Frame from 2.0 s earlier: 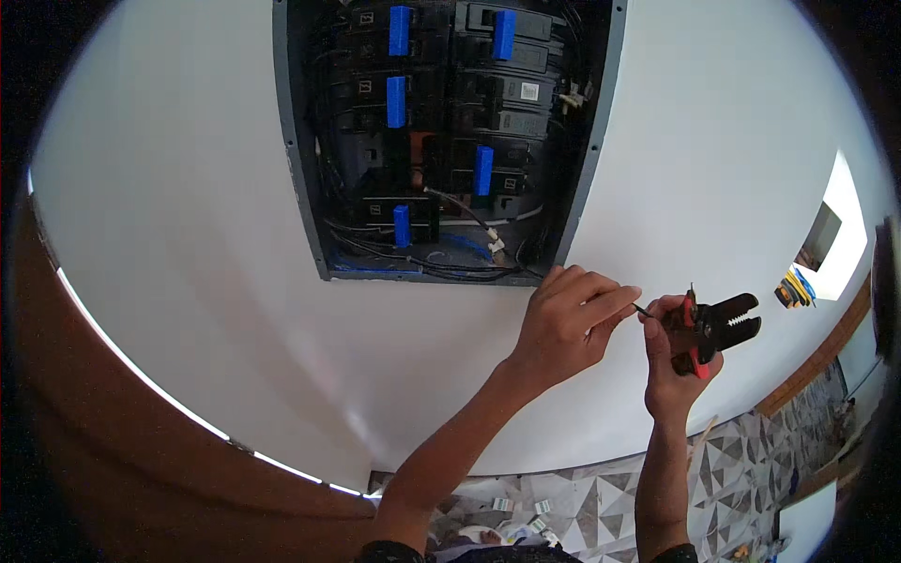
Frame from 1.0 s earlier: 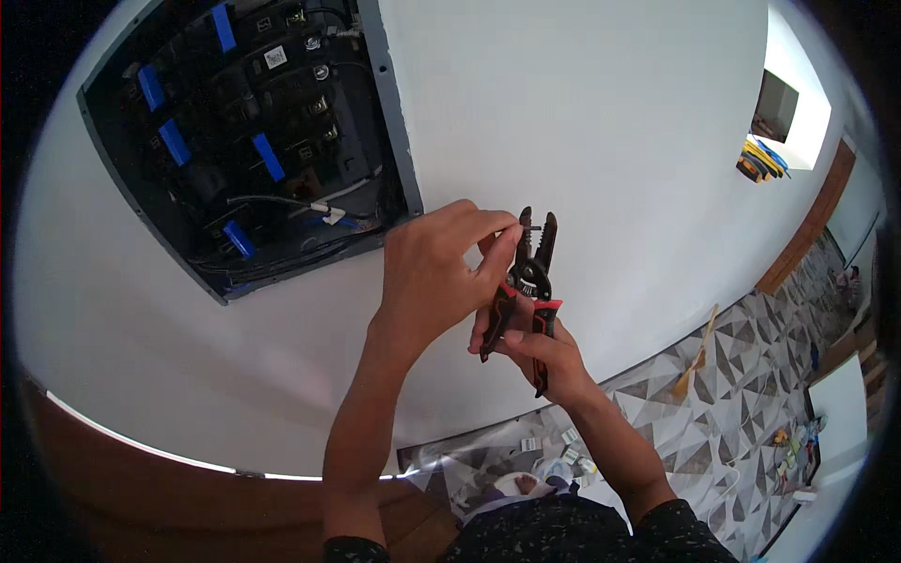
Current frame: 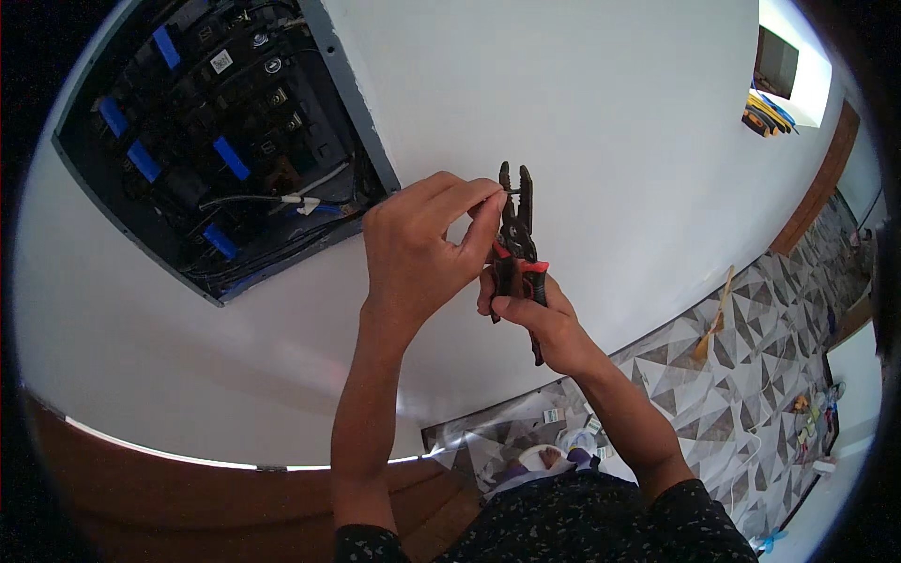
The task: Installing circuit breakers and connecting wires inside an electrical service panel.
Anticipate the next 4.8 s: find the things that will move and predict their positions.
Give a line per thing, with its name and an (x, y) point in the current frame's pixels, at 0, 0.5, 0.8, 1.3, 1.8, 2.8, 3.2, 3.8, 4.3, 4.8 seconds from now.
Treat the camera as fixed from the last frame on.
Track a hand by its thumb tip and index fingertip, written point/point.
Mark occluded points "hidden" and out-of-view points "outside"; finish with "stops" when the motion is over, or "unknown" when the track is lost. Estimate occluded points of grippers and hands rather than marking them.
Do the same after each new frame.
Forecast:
red and black wire stripper: (518, 251) (515, 247) (514, 246) (515, 244) (518, 234) (569, 263) (566, 249) (530, 239) stops
black wire with stripped tip: (511, 191) (508, 190) (508, 187) (508, 187) (504, 189) (478, 224) (500, 207) (506, 198) stops
left hand: (493, 199)/(491, 192) (492, 199)/(490, 190) (488, 196)/(490, 189) (490, 197)/(489, 192) (529, 245)/(482, 205) (505, 228)/(446, 221) (489, 209)/(503, 203) (503, 202)/(507, 197) stops
right hand: (495, 303)/(480, 262) (488, 298)/(479, 260) (489, 293)/(485, 257) (493, 281)/(502, 265) (505, 275)/(521, 267) (528, 284)/(533, 261) (543, 278)/(526, 234) (501, 274)/(496, 228) (502, 267)/(502, 237) (504, 268)/(500, 228)

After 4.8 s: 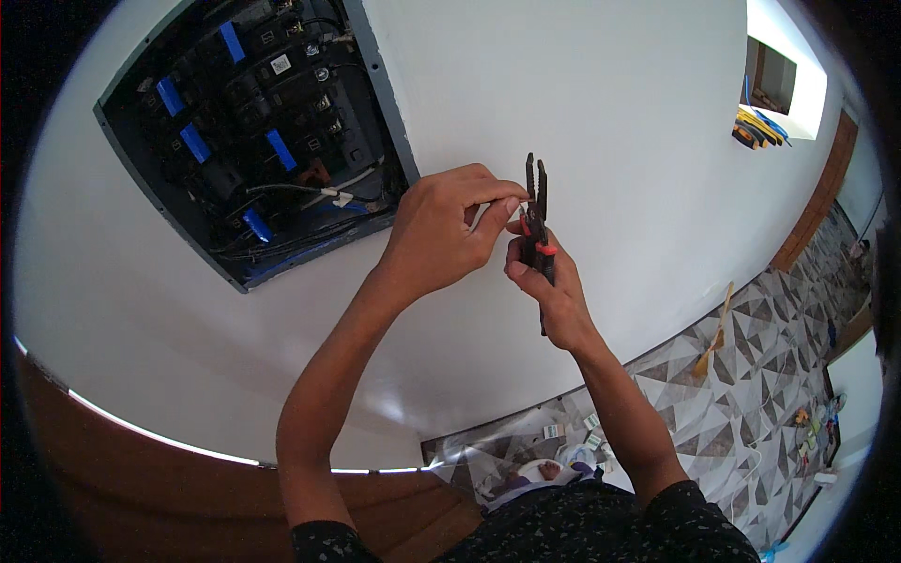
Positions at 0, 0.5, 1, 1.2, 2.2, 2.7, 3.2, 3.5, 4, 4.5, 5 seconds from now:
red and black wire stripper: (536, 236) (537, 236) (566, 238) (582, 230) (788, 123) (745, 116) hidden hidden hidden hidden hidden
black wire with stripped tip: (518, 198) (517, 198) (517, 198) (510, 202) hidden hidden hidden hidden (386, 168) (434, 78) (395, 83)
black wire with white tape: (293, 187) (293, 187) (293, 187) (293, 187) (293, 187) (293, 187) (293, 187) (293, 187) (293, 187) (293, 187) (334, 273)
black wire: hidden hidden hidden hidden hidden hidden hidden hidden hidden (337, 247) (356, 282)
left hand: (510, 204)/(518, 200) (510, 202)/(518, 197) (510, 200)/(518, 196) (498, 207)/(506, 204) (325, 264)/(265, 235) (327, 324)/(293, 301) (328, 282)/(298, 267) (340, 251)/(297, 239) (364, 223)/(315, 215) (369, 215)/(344, 219) (393, 228)/(383, 204)
right hand: (511, 266)/(508, 232) (511, 264)/(515, 232) (527, 256)/(524, 245) (562, 254)/(556, 223) (781, 137)/(780, 136) (744, 116)/(748, 119) unknown

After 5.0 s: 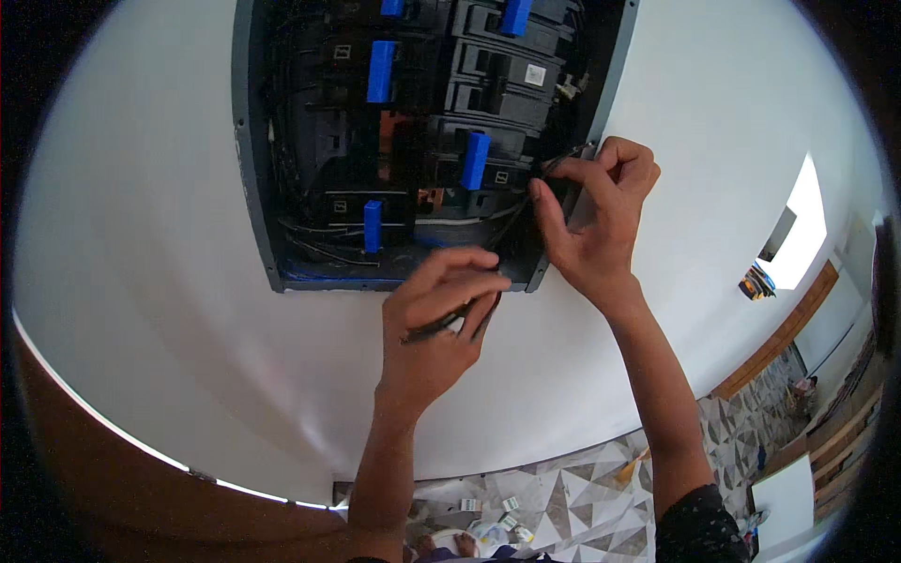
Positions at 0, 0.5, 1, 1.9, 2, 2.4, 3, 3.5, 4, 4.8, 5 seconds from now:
black wire with stripped tip: (566, 156) (551, 171) (539, 146) (527, 144) (524, 140) (528, 138) (535, 141) (535, 149) (536, 135) (522, 191) (508, 204)
black wire with white tape: (442, 321) (463, 297) (465, 225) (466, 227) (463, 225) (461, 223) (467, 216) (459, 217) (445, 222) (446, 261) (446, 247)
black wire: (429, 331) (442, 305) (443, 259) (435, 259) (431, 254) (436, 254) (456, 246) (450, 238) (426, 288) (415, 290) (418, 281)
black wire: hidden hidden (435, 243) (430, 246) (428, 240) (430, 240) (448, 234) (444, 226) (420, 270) (409, 271) (415, 259)
left hand: (490, 290)/(500, 265) (499, 269)/(494, 266) (493, 229)/(493, 219) (497, 223)/(501, 212) (496, 226)/(501, 215) (495, 220)/(499, 209) (500, 220)/(499, 210) (501, 221)/(498, 211) (481, 266)/(478, 236) (463, 254)/(485, 233) (468, 249)/(479, 229)
right hand: (540, 187)/(557, 171) (533, 208)/(548, 183) (540, 172)/(553, 145) (539, 169)/(538, 155) (540, 164)/(537, 160) (548, 167)/(547, 166) (554, 167)/(545, 144) (559, 171)/(549, 150) (555, 156)/(549, 136) (539, 203)/(539, 184) (529, 204)/(528, 188)

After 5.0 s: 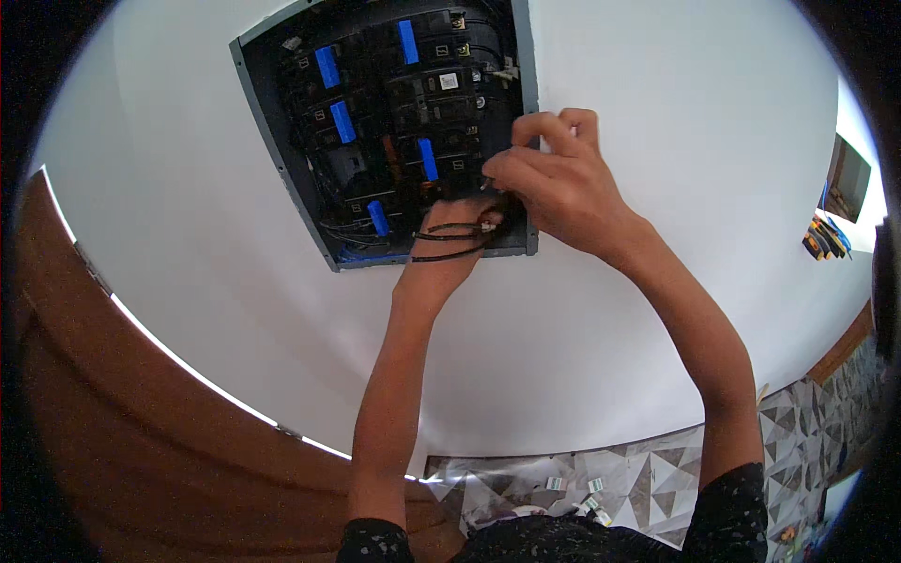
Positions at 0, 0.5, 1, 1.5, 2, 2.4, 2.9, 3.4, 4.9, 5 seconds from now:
black wire with stripped tip: (489, 183) (500, 146) (504, 151) (519, 142) (513, 133) (516, 132) (502, 132) (501, 133) (504, 124) (504, 124)
black wire with white tape: (456, 225) (458, 200) (457, 221) (472, 204) (469, 207) (467, 206) (457, 208) (462, 211) (460, 202) (460, 202)
black wire: (448, 256) (461, 261) (457, 262) (481, 263) (474, 269) (465, 268) (455, 269) (462, 275) stops
black wire: (443, 238) (450, 213) (444, 230) (467, 212) (465, 215) (460, 215) (447, 217) (454, 220) (451, 213) (451, 213)
left hand: (488, 224)/(497, 206) (493, 214)/(499, 202) (491, 227)/(510, 197) (506, 212)/(513, 197) (507, 209)/(515, 201) (505, 210)/(512, 198) (501, 212)/(514, 199) (495, 218)/(506, 200) stops
right hand: (513, 179)/(499, 166) (516, 152)/(509, 145) (518, 152)/(512, 142) (526, 143)/(520, 130) (523, 144)/(514, 130) (532, 149)/(512, 133) (525, 136)/(518, 135) (522, 154)/(515, 145) (507, 125)/(504, 119) (507, 125)/(503, 119)

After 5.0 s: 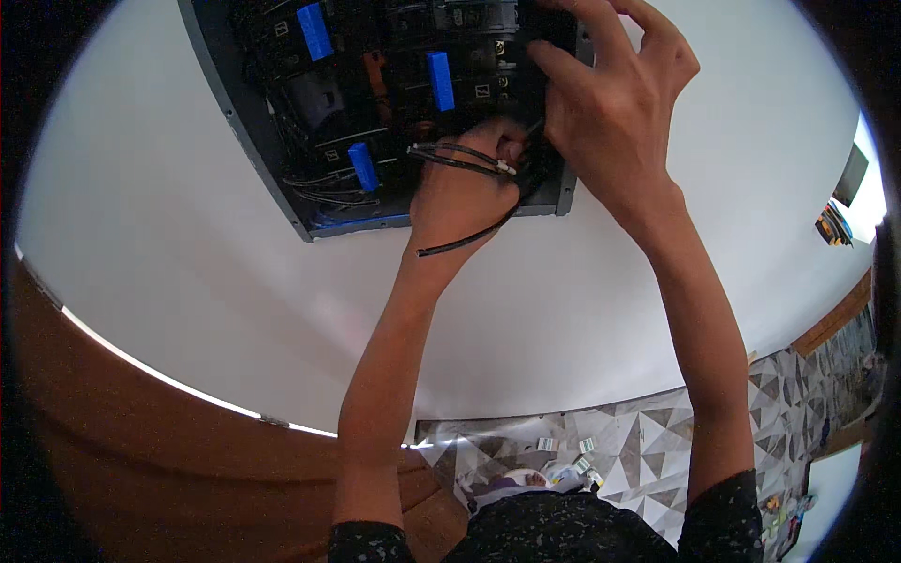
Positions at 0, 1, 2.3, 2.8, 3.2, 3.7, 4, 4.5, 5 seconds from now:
black wire with stripped tip: (529, 53) (533, 101) (534, 53) (531, 56) (532, 55) (517, 56) (516, 55) (533, 79) (537, 113)
black wire with white tape: (463, 149) (480, 154) (476, 151) (475, 157) (470, 159) (455, 164) (452, 168) (450, 161) (453, 160)
black wire: (463, 242) (491, 248) (488, 242) (486, 244) (477, 245) (464, 248) (459, 249) (452, 239) (457, 236)
black wire: (452, 162) (474, 172) (467, 179) (465, 185) (459, 188) (444, 194) (437, 199) (437, 182) (443, 191)
left hand: (505, 167)/(516, 142) (510, 172)/(519, 140) (510, 161)/(520, 144) (510, 168)/(525, 141) (515, 166)/(527, 143) (512, 166)/(525, 141) (507, 176)/(526, 142) (499, 179)/(527, 139) (495, 182)/(522, 146)
right hand: (540, 52)/(541, 41) (555, 112)/(537, 95) (579, 75)/(541, 56) (551, 72)/(542, 58) (560, 78)/(548, 63) (548, 78)/(532, 63) (547, 76)/(535, 63) (567, 66)/(565, 45) (652, 175)/(648, 158)

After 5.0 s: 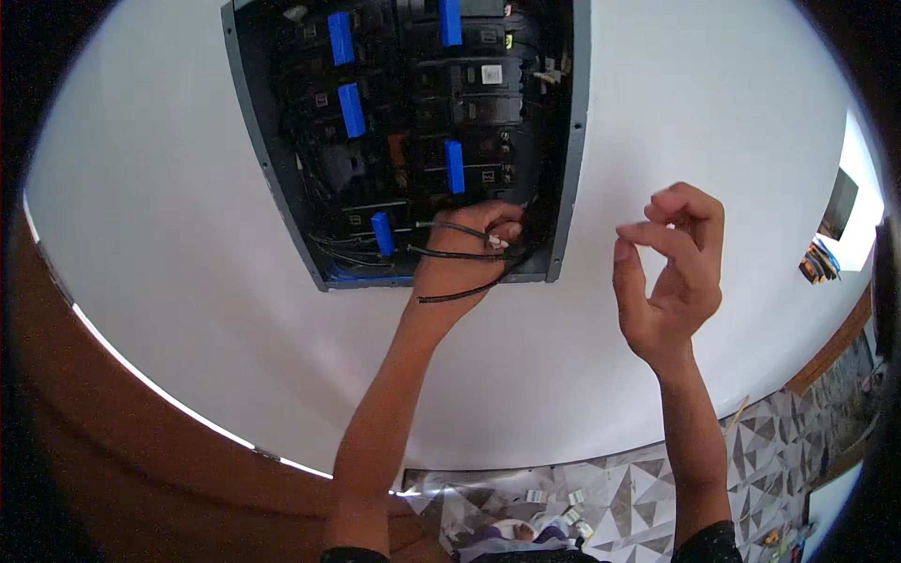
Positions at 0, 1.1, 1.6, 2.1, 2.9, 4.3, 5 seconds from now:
black wire with white tape: (458, 227) (468, 216) (474, 211) (469, 217) (467, 220) (468, 226) (463, 234)
black wire: (458, 296) (472, 292) (480, 297) (590, 206) (504, 335) (478, 294) (478, 294)
black wire: (446, 255) (462, 237) (466, 234) (461, 240) (459, 244) (552, 166) (556, 151)
left hand: (493, 248)/(519, 216) (512, 238)/(520, 224) (513, 238)/(519, 224) (508, 242)/(514, 228) (504, 242)/(512, 226) (508, 244)/(519, 219) (506, 251)/(521, 207)
right hand: (631, 246)/(626, 232) (615, 180)/(614, 167) (511, 309)/(522, 285) (569, 224)/(587, 226) (542, 323)/(526, 307) (556, 207)/(551, 156) (563, 181)/(566, 153)

